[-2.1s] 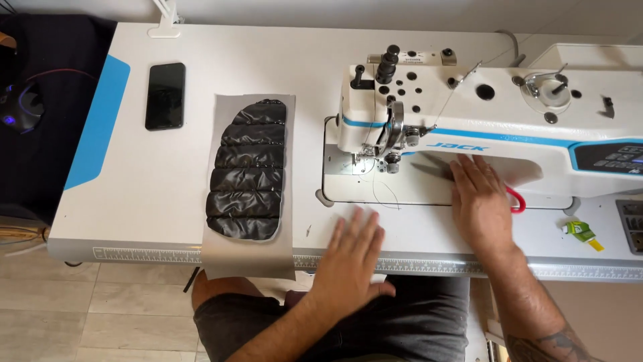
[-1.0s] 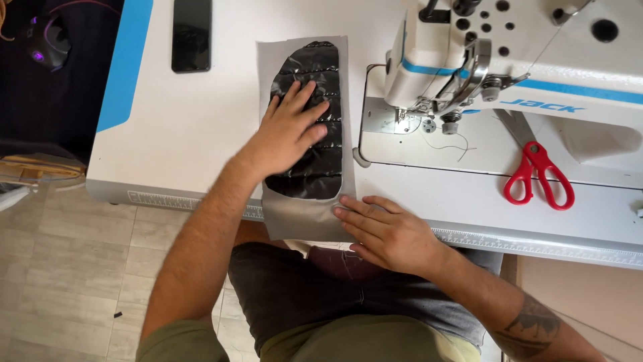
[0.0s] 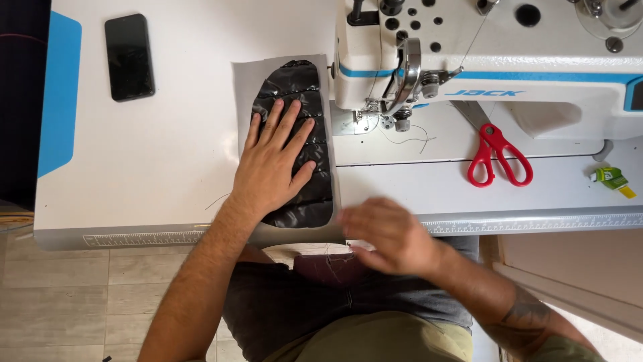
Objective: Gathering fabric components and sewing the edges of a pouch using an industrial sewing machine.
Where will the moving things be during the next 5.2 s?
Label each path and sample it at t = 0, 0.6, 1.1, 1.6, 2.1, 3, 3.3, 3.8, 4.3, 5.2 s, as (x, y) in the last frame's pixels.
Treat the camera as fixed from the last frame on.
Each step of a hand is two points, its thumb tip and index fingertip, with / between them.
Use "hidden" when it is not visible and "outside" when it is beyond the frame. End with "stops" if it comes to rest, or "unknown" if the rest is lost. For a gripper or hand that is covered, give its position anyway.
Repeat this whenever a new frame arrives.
black quilted panel on gray backing fabric: (286, 151) (318, 165) (324, 185) (321, 188) (325, 186) (322, 188) (319, 183) (322, 186) (322, 188) (324, 182)
left hand: (313, 162)/(312, 121) (343, 178)/(343, 134) (351, 206)/(351, 161) (356, 164)/(352, 122) (358, 169)/(355, 123) (357, 166)/(362, 130) (356, 165)/(364, 131) (355, 166)/(364, 131) (356, 167)/(353, 126) (360, 166)/(352, 118)
right hand: (346, 246)/(342, 229) (360, 182)/(357, 157) (367, 183)/(365, 166) (366, 176)/(362, 153) (367, 174)/(364, 149) unknown

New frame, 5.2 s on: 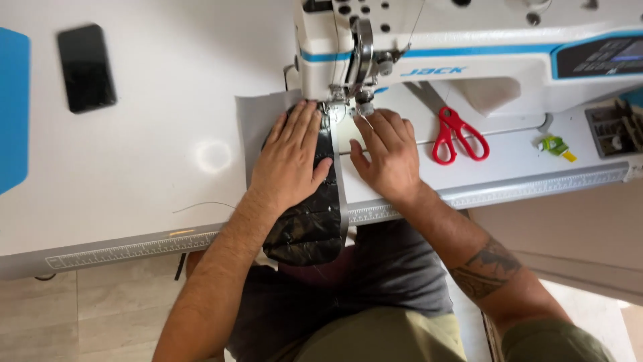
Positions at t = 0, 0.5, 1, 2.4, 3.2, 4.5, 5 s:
black quilted panel on gray backing fabric: (298, 183) (297, 180) (297, 179) (301, 175) (300, 163) (298, 145) (298, 142)
left hand: (332, 164)/(319, 118) (340, 170)/(320, 116) (340, 168)/(319, 114) (329, 171)/(303, 111) (325, 153)/(300, 93) (312, 131)/(298, 73) (336, 177)/(314, 115)
right hand: (355, 141)/(355, 123) (356, 144)/(358, 118) (351, 144)/(358, 117) (336, 162)/(332, 149) (333, 177)/(327, 155) (336, 172)/(333, 140) (342, 194)/(335, 163)

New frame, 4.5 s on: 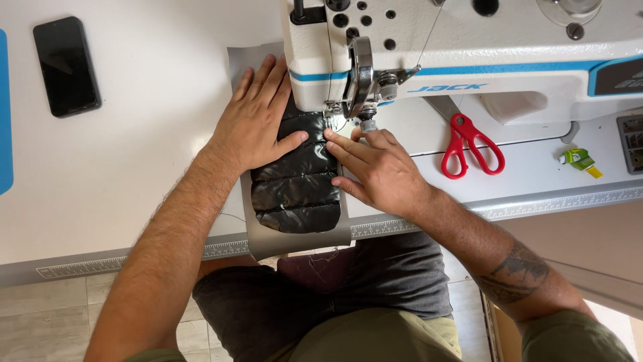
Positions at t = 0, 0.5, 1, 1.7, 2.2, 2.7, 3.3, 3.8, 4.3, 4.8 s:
black quilted panel on gray backing fabric: (291, 151) (291, 149) (288, 133) (288, 125) (288, 103) (284, 87) (287, 81) (279, 80) (265, 74) (259, 95)
left hand: (308, 134)/(292, 70) (332, 185)/(309, 117) (329, 167)/(307, 96) (328, 182)/(310, 115) (332, 168)/(310, 91) (329, 142)/(307, 68) (323, 151)/(319, 91) (320, 139)/(319, 75) (319, 126)/(309, 59) (325, 121)/(292, 59)
right hand: (332, 181)/(330, 145) (337, 207)/(331, 173) (331, 189)/(328, 154) (337, 208)/(331, 181) (337, 189)/(330, 161) (335, 179)/(331, 142) (335, 186)/(329, 153) (333, 184)/(329, 144) (329, 183)/(330, 138) (336, 171)/(341, 146)

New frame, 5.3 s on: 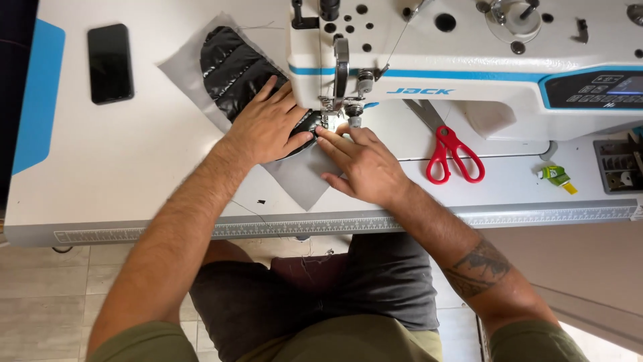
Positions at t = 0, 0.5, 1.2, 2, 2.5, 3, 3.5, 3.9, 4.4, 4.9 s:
black quilted panel on gray backing fabric: (259, 101) (260, 99) (256, 101) (246, 117) (247, 132) (245, 148) (248, 148) (246, 145) (247, 140) (247, 138)
left hand: (314, 137)/(313, 100) (312, 147)/(313, 105) (311, 143)/(310, 102) (319, 140)/(303, 94) (326, 135)/(297, 93) (331, 134)/(293, 101) (308, 169)/(299, 114) (307, 163)/(297, 110) (307, 158)/(296, 105) (310, 149)/(293, 100)
right hand: (321, 176)/(315, 138) (317, 188)/(315, 140) (317, 188)/(316, 140) (319, 183)/(323, 135) (325, 177)/(332, 138) (331, 158)/(340, 133) (325, 166)/(322, 140) (323, 169)/(323, 137) (322, 177)/(320, 150) (321, 180)/(320, 145)

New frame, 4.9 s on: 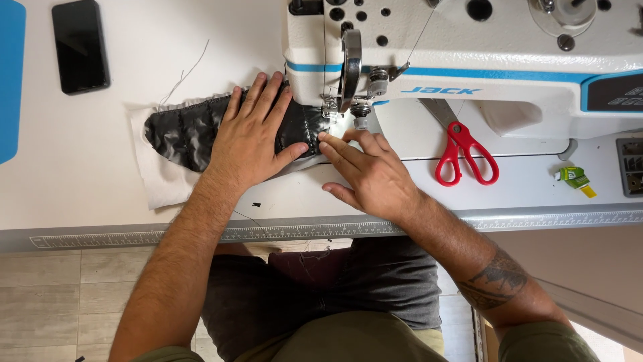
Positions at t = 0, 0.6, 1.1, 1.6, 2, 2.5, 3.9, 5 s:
black quilted panel on gray backing fabric: (239, 136) (236, 132) (236, 140) (238, 143) (239, 144) (255, 164) (287, 162) (285, 127)
left hand: (309, 147)/(290, 90) (310, 136)/(287, 80) (310, 128)/(278, 76) (306, 149)/(311, 101) (304, 144)/(307, 97) (315, 145)/(300, 97) (324, 157)/(307, 92) (332, 159)/(303, 87)

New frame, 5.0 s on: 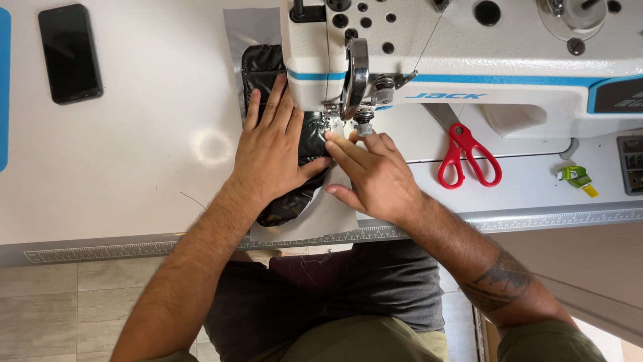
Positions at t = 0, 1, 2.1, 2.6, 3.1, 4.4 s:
black quilted panel on gray backing fabric: (284, 133) (284, 114) (274, 88) (266, 84) (257, 79) (237, 70)
left hand: (333, 163)/(301, 91) (327, 181)/(304, 113) (326, 152)/(303, 85) (314, 163)/(302, 97) (321, 152)/(298, 84) (317, 136)/(308, 81)
right hand: (324, 190)/(327, 142) (326, 199)/(327, 157) (323, 187)/(326, 138) stops

